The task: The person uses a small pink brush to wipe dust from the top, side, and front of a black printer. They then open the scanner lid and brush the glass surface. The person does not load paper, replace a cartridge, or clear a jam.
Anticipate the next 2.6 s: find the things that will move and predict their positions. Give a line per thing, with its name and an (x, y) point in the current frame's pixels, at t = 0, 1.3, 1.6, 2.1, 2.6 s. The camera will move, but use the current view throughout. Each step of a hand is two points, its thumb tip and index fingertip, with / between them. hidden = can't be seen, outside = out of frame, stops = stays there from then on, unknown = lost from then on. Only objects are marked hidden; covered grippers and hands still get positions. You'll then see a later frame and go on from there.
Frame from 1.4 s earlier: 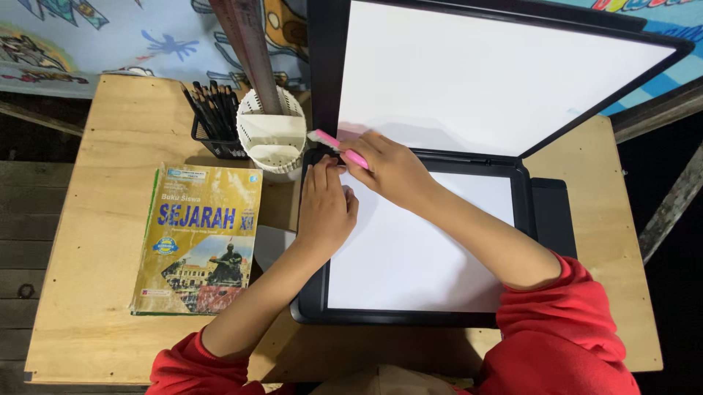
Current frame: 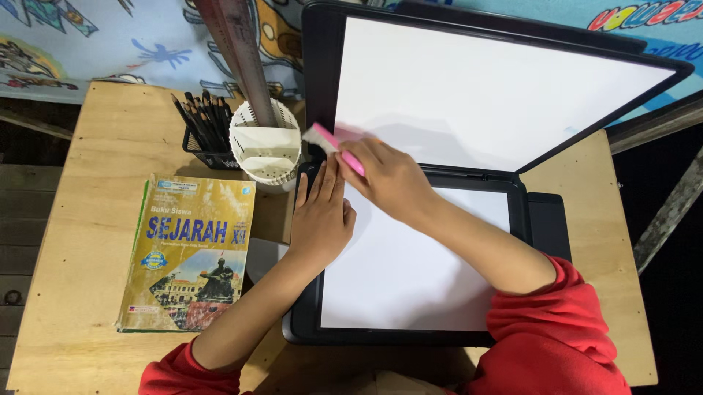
small pink brush: (333, 147) (335, 151) (362, 86) (490, 60) (603, 97)
left hand: (345, 203)/(336, 164) (343, 204)/(336, 164) (343, 203)/(335, 163) (343, 206)/(335, 164) (353, 200)/(362, 156)
right hand: (340, 164)/(347, 149) (344, 169)/(349, 153) (377, 111)/(381, 95) (499, 68)/(513, 58) (611, 110)/(623, 107)

